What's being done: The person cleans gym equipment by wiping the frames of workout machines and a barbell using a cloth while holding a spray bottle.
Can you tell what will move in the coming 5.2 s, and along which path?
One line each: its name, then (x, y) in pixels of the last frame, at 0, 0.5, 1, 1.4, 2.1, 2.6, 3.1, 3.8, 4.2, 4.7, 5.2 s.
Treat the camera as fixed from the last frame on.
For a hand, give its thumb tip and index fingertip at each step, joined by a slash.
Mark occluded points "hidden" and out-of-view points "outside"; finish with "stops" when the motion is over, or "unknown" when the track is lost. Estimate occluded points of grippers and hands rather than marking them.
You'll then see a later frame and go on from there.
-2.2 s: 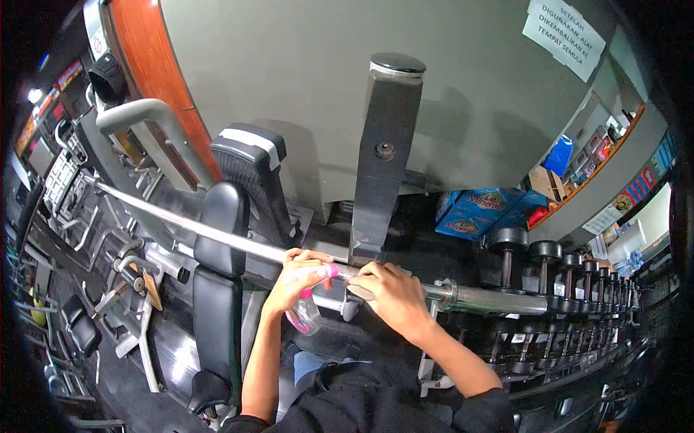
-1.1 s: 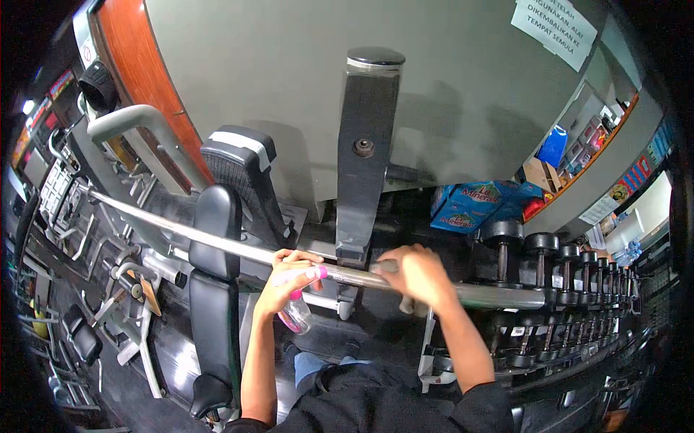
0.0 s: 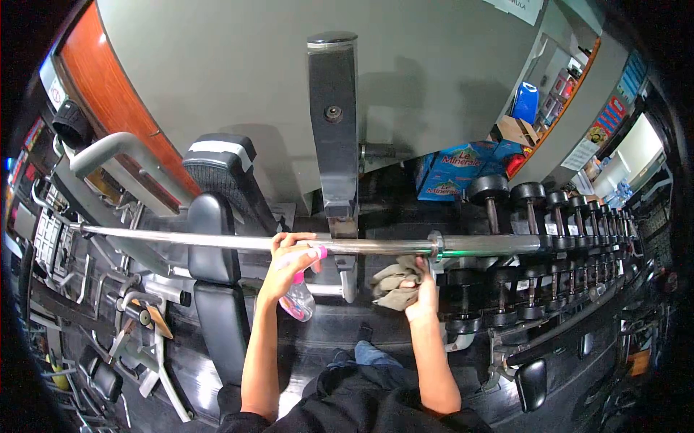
clear spray bottle with pink nozzle: (298, 292) (308, 307) (326, 323) (330, 325) (376, 321) (440, 299) (430, 291) (425, 280) stops
gray-beige cleaning cloth: (397, 284) (370, 288) (423, 254) (405, 258) (453, 281) (522, 253) (486, 250) (488, 259) (479, 248) (463, 240) (488, 249)
left hand: (316, 256)/(319, 265) (324, 269)/(326, 281) (342, 297)/(344, 300) (351, 294)/(349, 298) (390, 289)/(377, 294) (455, 252)/(442, 270) (432, 262)/(426, 268) (437, 250)/(422, 254) (436, 241)/(419, 248) (432, 253)/(421, 254) (437, 250)/(427, 249)
right hand: (422, 253)/(411, 253) (403, 256)/(393, 258) (419, 256)/(418, 240) (407, 243)/(409, 237) (447, 270)/(441, 256) (520, 242)/(516, 229) (466, 239)/(458, 232) (480, 260)/(478, 255) (460, 266)/(450, 261) (454, 236)/(451, 226) (475, 232)/(473, 225)

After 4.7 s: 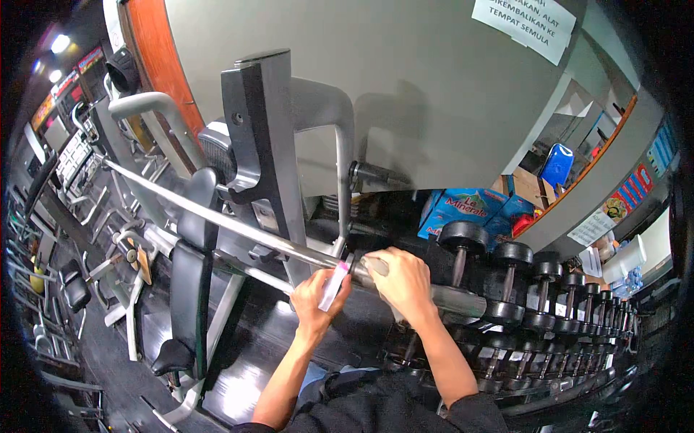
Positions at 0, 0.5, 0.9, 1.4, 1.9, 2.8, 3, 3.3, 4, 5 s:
clear spray bottle with pink nozzle: (324, 297) (322, 292) (310, 285) (297, 275) (323, 292) (307, 281) (310, 284) (356, 326) (379, 344) (392, 339)
gray-beige cleaning cloth: (382, 273) (411, 293) (405, 292) (391, 282) (425, 298) (391, 295) (426, 311) (444, 318) (420, 314) (463, 326)
left hand: (346, 275)/(333, 271) (348, 272)/(337, 267) (350, 262)/(340, 259) (355, 250)/(345, 243) (352, 279)/(333, 274) (353, 260)/(339, 256) (352, 261)/(336, 257) (383, 316)/(375, 310) (365, 304)/(379, 288) (377, 296)/(393, 285)
right hand: (371, 265)/(373, 255) (400, 270)/(405, 263) (383, 262)/(389, 256) (381, 275)/(378, 264) (418, 294)/(419, 280) (393, 291)/(394, 278) (426, 307)/(429, 293) (435, 308)/(441, 295) (417, 311)/(422, 293) (457, 319)/(467, 307)

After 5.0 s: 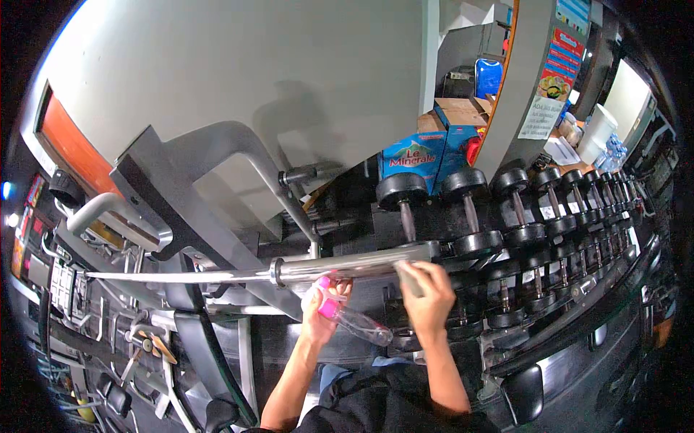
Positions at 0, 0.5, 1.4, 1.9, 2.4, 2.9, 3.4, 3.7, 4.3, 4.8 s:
clear spray bottle with pink nozzle: (351, 320) (352, 330) (367, 327) (359, 334) (350, 334) (374, 300) (379, 290) (380, 288) (378, 294) (269, 367)
gray-beige cleaning cloth: (411, 281) (381, 283) (419, 279) (425, 281) (422, 289) (437, 259) (420, 279) (435, 263) (447, 271) (351, 333)
left hand: (312, 287)/(332, 270) (305, 298)/(335, 286) (330, 289)/(354, 274) (328, 295)/(357, 290) (331, 296)/(361, 296) (384, 277)/(388, 282) (384, 264)/(385, 270) (386, 263)/(388, 267) (387, 265)/(390, 266) (266, 341)/(270, 346)
right hand: (405, 277)/(404, 262) (378, 282)/(373, 267) (412, 269)/(415, 259) (417, 269)/(422, 262) (419, 273)/(426, 265) (431, 246)/(429, 237) (418, 263)/(416, 254) (426, 257)/(426, 248) (456, 256)/(451, 250) (354, 305)/(348, 289)

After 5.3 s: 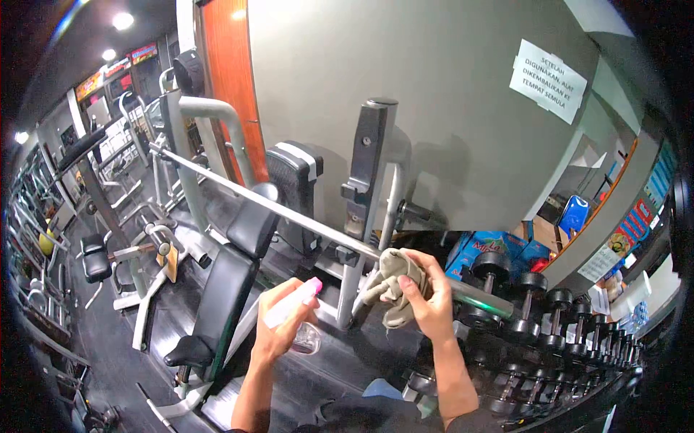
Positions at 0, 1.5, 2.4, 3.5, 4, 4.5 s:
clear spray bottle with pink nozzle: (301, 327) (313, 97) (315, 110) (320, 127) (322, 135) (310, 143)
gray-beige cleaning cloth: (397, 287) (394, 94) (370, 75) (381, 91) (371, 104) (355, 151)
left hand: (311, 297)/(313, 297) (355, 70)/(348, 93) (342, 92)/(340, 111) (345, 110)/(342, 127) (348, 123)/(346, 138) (337, 132)/(333, 151)
right hand: (399, 277)/(401, 253) (381, 93)/(386, 91) (365, 79)/(371, 74) (361, 120)/(367, 113) (356, 128)/(358, 113) (333, 165)/(336, 154)

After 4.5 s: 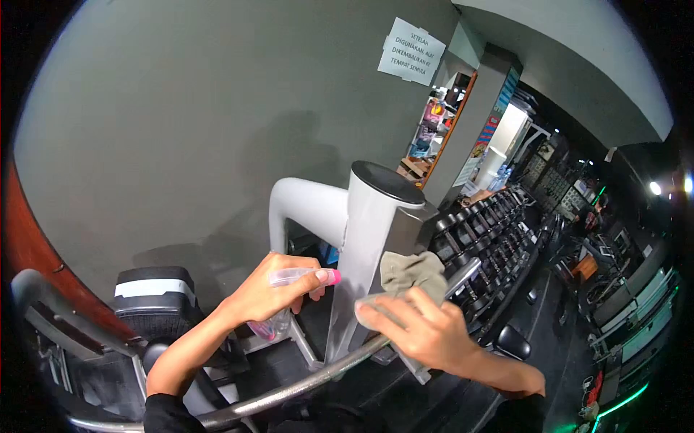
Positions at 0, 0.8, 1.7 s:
clear spray bottle with pink nozzle: (275, 312) (282, 315) (243, 301)
gray-beige cleaning cloth: (410, 284) (408, 314) (365, 248)
left hand: (329, 269)/(319, 292) (323, 257)/(319, 288) (269, 252)/(277, 280)
right hand: (389, 320)/(372, 304) (406, 318)/(400, 302) (346, 263)/(338, 234)

